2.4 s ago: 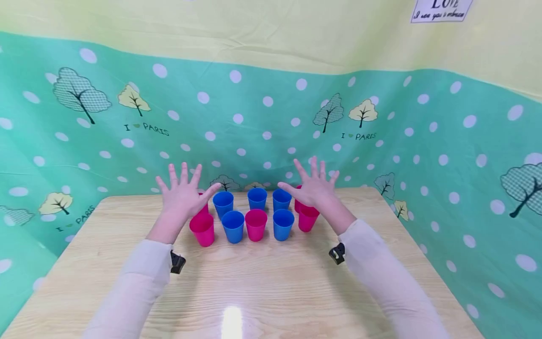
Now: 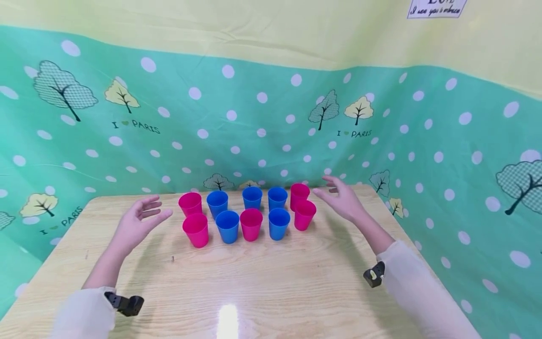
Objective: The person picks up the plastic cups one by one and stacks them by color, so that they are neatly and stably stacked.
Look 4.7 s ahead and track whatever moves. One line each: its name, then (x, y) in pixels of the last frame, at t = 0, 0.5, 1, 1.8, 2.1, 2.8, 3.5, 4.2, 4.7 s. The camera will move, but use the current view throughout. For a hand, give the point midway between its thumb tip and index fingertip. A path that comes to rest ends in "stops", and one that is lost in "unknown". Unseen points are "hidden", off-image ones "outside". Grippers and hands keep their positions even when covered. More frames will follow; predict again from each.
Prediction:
pink plastic cup: (304, 215) (304, 215) (304, 215) (304, 216) (304, 214) (304, 215) (308, 211) (313, 211) (317, 208)
left hand: (156, 205) (165, 218) (177, 222) (186, 227) stops
right hand: (317, 182) (314, 197) (310, 207) (302, 213) (301, 213) (301, 212) (305, 208) (310, 208) (315, 205)

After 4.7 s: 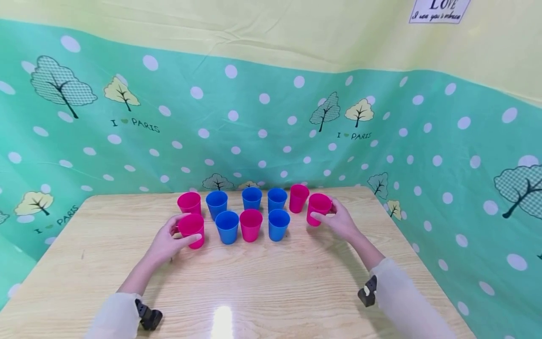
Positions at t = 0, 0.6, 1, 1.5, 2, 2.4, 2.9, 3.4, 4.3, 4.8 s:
pink plastic cup: (192, 231) (181, 236) (180, 241) (182, 245) (180, 247) (180, 247) (178, 249) stops
pink plastic cup: (318, 209) (319, 204) (318, 203) (312, 200) (301, 195) (287, 193) (271, 193) (254, 196) (213, 214) (191, 226)
left hand: (188, 225) (178, 231) (178, 235) (178, 239) (177, 241) (178, 242) (175, 244) (175, 245) (179, 244) (179, 244)
right hand: (315, 206) (315, 203) (314, 201) (307, 197) (295, 192) (281, 190) (264, 191) (247, 193) (205, 212) (183, 223)

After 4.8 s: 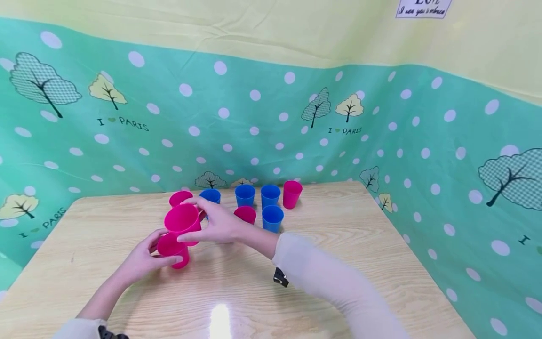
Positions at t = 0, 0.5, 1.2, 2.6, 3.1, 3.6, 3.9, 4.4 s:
pink plastic cup: (174, 251) (176, 257) (177, 260) (178, 261) (179, 261) (176, 257) stops
pink plastic cup: (184, 224) (171, 229) (171, 235) (173, 244) stops
right hand: (175, 222) (163, 227) (163, 233) (166, 240) (163, 240) (178, 222) (195, 206) (231, 192)

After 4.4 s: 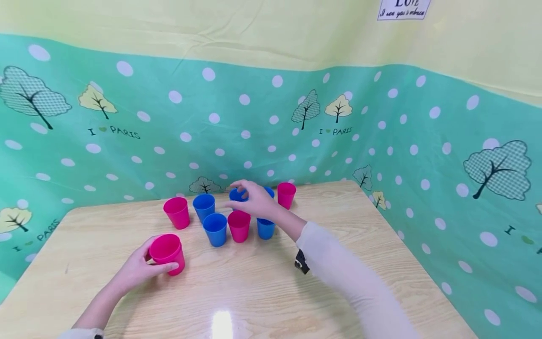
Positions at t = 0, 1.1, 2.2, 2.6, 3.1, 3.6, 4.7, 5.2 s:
pink plastic cup: (286, 195) (286, 195) (286, 195) (286, 196) (285, 196) (285, 196) (288, 184) (284, 179)
right hand: (224, 195) (272, 184) (289, 194) (288, 195) (286, 195) (284, 195) (289, 182) (285, 177)

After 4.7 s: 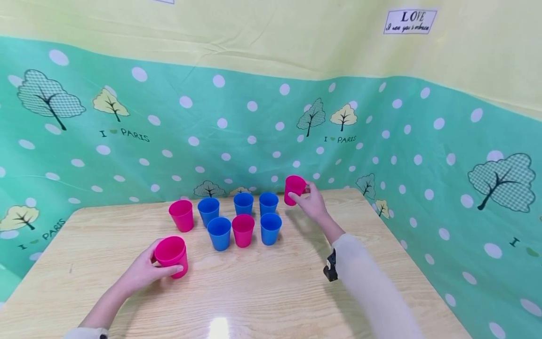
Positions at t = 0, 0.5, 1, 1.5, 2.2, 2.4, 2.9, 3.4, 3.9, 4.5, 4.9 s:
pink plastic cup: (294, 189) (290, 184) (281, 183) (271, 183) (250, 187) (244, 189) (231, 196) (215, 206) (194, 217) (167, 233) (167, 242)
right hand: (294, 188) (290, 182) (280, 180) (269, 179) (248, 183) (242, 186) (228, 192) (212, 203) (190, 214) (163, 231) (162, 241)

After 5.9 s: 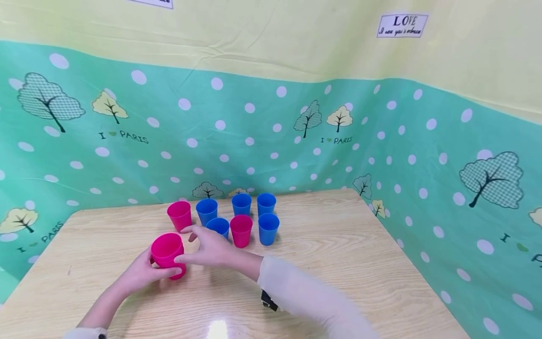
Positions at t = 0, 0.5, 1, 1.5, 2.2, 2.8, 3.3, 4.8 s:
right hand: (172, 248) (197, 242) (232, 234) (241, 233) (242, 241) (241, 237) (239, 231) (238, 230)

